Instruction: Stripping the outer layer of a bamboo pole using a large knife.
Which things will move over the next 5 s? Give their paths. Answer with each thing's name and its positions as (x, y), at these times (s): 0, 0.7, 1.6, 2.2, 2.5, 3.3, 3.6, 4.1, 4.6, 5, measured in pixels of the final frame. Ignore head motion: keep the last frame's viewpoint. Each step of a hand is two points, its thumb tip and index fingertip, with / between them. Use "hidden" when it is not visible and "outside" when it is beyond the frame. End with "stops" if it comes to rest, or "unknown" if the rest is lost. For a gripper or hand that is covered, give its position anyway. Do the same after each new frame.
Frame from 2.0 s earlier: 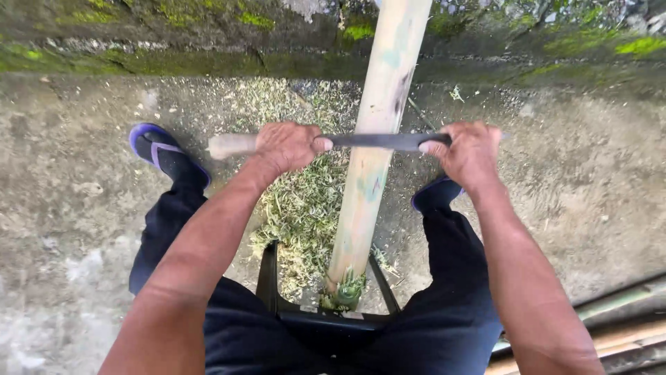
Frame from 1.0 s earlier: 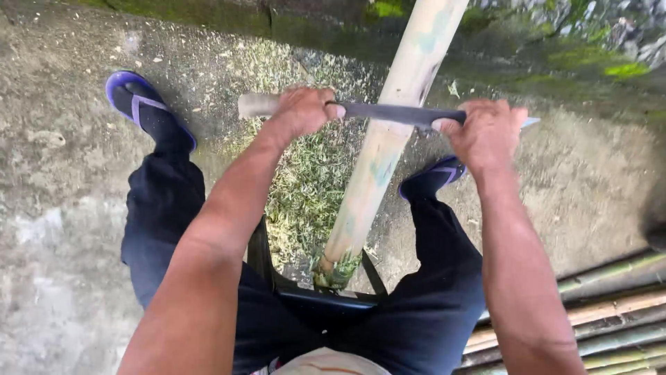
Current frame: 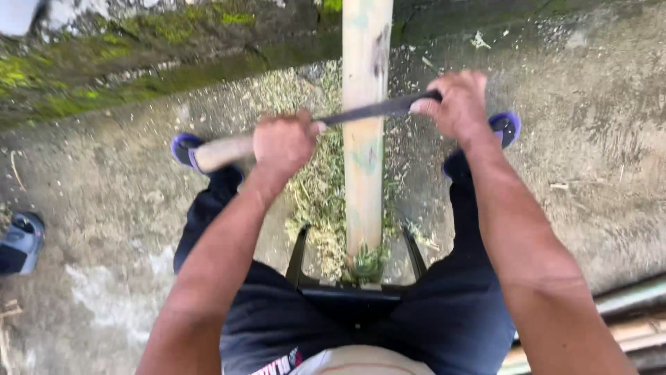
large machete with wooden handle: (341, 118) (352, 206) (356, 244) (321, 175) (263, 156) (287, 123) (296, 132) (312, 126) (313, 135) (315, 147)
partly stripped bamboo pole: (363, 130) (363, 130) (363, 130) (363, 130) (379, 95) (373, 112) (371, 115) stops
left hand: (327, 138)/(308, 142) (325, 203)/(313, 207) (333, 251)/(325, 241) (314, 221)/(311, 222) (281, 218)/(286, 227) (304, 172)/(307, 181) (313, 175)/(312, 184) (325, 176)/(320, 184) (326, 179)/(320, 185) (329, 182)/(323, 188)
right hand: (412, 125)/(427, 117) (409, 197)/(426, 188) (404, 251)/(423, 235) (392, 240)/(406, 223) (377, 220)/(396, 196) (370, 202)/(365, 184) (362, 204)/(366, 182) (355, 202)/(373, 184) (352, 201)/(378, 183) (360, 203)/(374, 182)

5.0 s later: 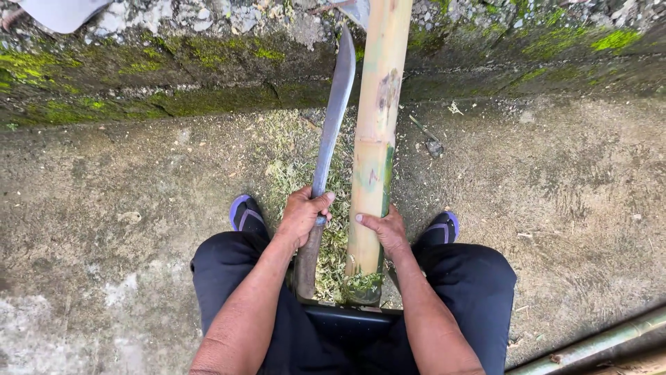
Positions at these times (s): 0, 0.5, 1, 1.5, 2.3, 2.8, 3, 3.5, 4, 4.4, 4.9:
large machete with wooden handle: (324, 162) (323, 157) (356, 150) (349, 159) (348, 196) (347, 276) (346, 286) (351, 157) (339, 272) (346, 195) (344, 225)
partly stripped bamboo pole: (375, 144) (381, 136) (368, 161) stops
left hand: (333, 195)/(327, 200) (322, 185)/(322, 199) (345, 161)/(333, 167) (339, 165)/(332, 168) (338, 206)/(333, 207) (338, 293)/(336, 287) (341, 293)/(336, 288) (339, 167)/(332, 168) (339, 279)/(336, 276) (341, 205)/(331, 205) (342, 232)/(329, 232)
right hand: (359, 218)/(370, 202) (379, 208)/(386, 194) (406, 139)/(410, 111) (398, 149)/(403, 136) (391, 182)/(399, 163) (392, 263)/(396, 246) (393, 268)/(398, 254) (398, 155)/(403, 141) (389, 254)/(395, 239) (399, 190)/(405, 180) (392, 217)/(398, 204)

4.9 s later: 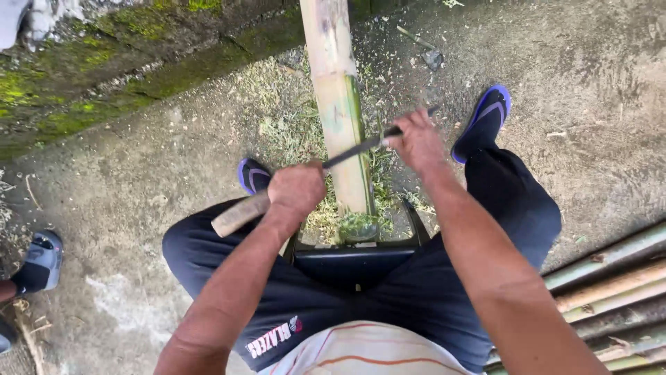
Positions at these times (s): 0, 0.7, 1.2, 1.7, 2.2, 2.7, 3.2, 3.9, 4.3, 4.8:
large machete with wooden handle: (330, 164) (332, 133) (323, 178) (325, 120) (348, 219) (333, 218) (328, 191) (332, 218) (321, 104) (323, 146)
left hand: (322, 171)/(312, 174) (317, 153)/(314, 152) (310, 179)/(304, 180) (315, 134)/(309, 137) (336, 227)/(334, 225) (323, 227)/(320, 225) (316, 213)/(312, 212) (321, 224)/(317, 220) (309, 118)/(302, 120) (316, 157)/(308, 161)
right hand: (384, 144)/(391, 128) (389, 122)/(395, 114) (382, 151)/(391, 132) (383, 106)/(388, 91) (399, 200)/(406, 185) (392, 193)/(395, 182) (391, 181)/(397, 168) (390, 198)/(396, 189) (387, 89)/(401, 66) (389, 125)/(401, 110)

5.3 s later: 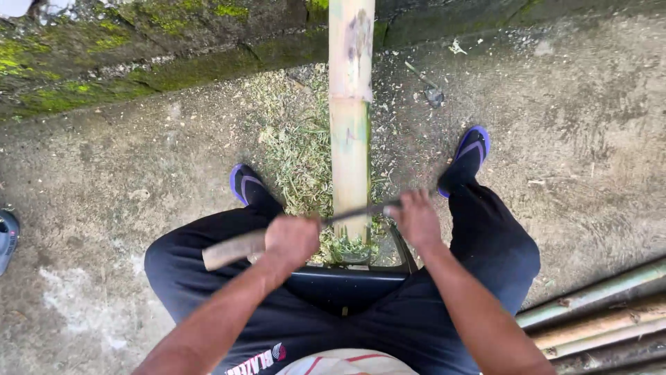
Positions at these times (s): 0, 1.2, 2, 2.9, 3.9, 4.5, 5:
large machete with wooden handle: (326, 221) (319, 188) (327, 132) (336, 120) (345, 124) (342, 126) (341, 163)
left hand: (315, 224)/(314, 223) (291, 188)/(288, 187) (299, 117)/(297, 121) (306, 116)/(303, 118) (306, 128)/(305, 129) (299, 132)/(301, 133) (297, 163)/(297, 168)
right hand: (387, 205)/(401, 190) (409, 170)/(402, 175) (420, 102)/(414, 105) (428, 88)/(419, 96) (433, 90)/(427, 97) (434, 100)/(432, 105) (427, 132)/(424, 135)

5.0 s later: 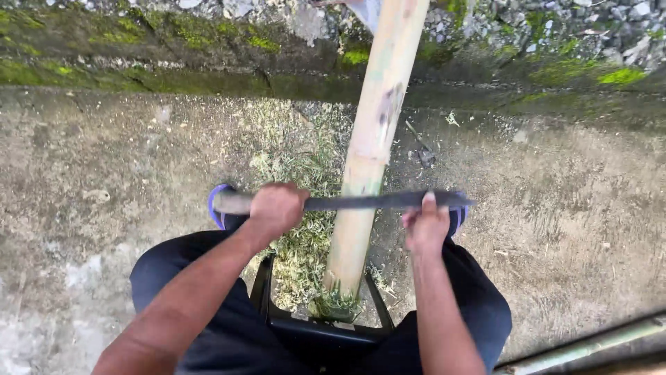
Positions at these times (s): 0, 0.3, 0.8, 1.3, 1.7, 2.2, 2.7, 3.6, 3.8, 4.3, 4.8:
large machete with wooden handle: (343, 203) (360, 153) (355, 163) (338, 199) (340, 211) (325, 160) (243, 217) (301, 145) stops
partly stripped bamboo pole: (367, 156) (367, 156) (367, 156) (367, 156) (367, 156) (367, 156) (361, 168) (364, 151) (361, 151) (368, 136) (364, 132)
left hand: (298, 195)/(297, 199) (304, 162)/(305, 164) (299, 172)/(300, 171) (291, 218)/(291, 213) (292, 203)/(293, 203) (300, 206)/(298, 195) (279, 277)/(274, 267) (314, 198)/(316, 200) (312, 199)/(314, 201) (307, 208)/(310, 208) (308, 210)/(311, 209)
right hand: (431, 189)/(427, 190) (440, 145)/(434, 151) (425, 154)/(417, 160) (418, 196)/(411, 200) (426, 179)/(418, 180) (394, 190)/(396, 183) (348, 284)/(366, 252) (354, 211)/(345, 191) (350, 211)/(345, 189) (343, 189)/(358, 173) (342, 185)/(366, 167)

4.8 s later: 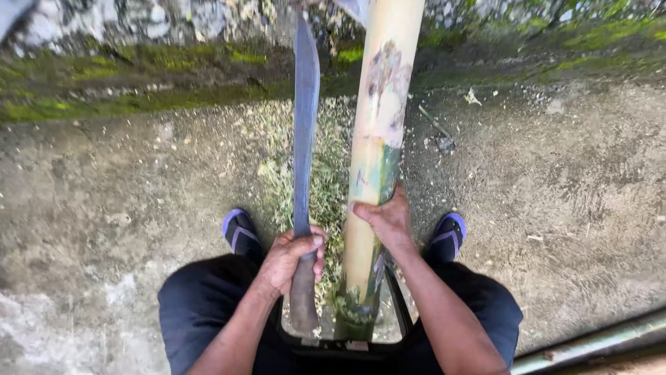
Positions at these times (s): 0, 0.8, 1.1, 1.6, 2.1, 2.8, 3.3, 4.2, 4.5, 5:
large machete with wooden handle: (302, 173) (317, 179) (313, 178) (313, 187) (308, 203) (307, 208) (344, 255) (286, 230) (292, 223) (287, 215)
partly stripped bamboo pole: (376, 151) (389, 125) (385, 119) (383, 120) (389, 154) (394, 139) stops
left hand: (320, 242)/(324, 239) (343, 246)/(342, 241) (340, 237)/(341, 231) (338, 235)/(337, 230) (334, 258)/(334, 251) (319, 285)/(329, 280) (324, 302)/(329, 300) (296, 258)/(302, 265) (301, 254)/(305, 260) (297, 251)/(304, 262)
right hand: (356, 208)/(381, 184) (403, 176)/(368, 161) (387, 180)/(361, 162) (364, 167)/(380, 151) (368, 185)/(387, 165) (463, 305)/(462, 283) (494, 320)/(493, 299) (384, 177)/(391, 152) (367, 154)/(371, 141) (380, 244)/(385, 239)

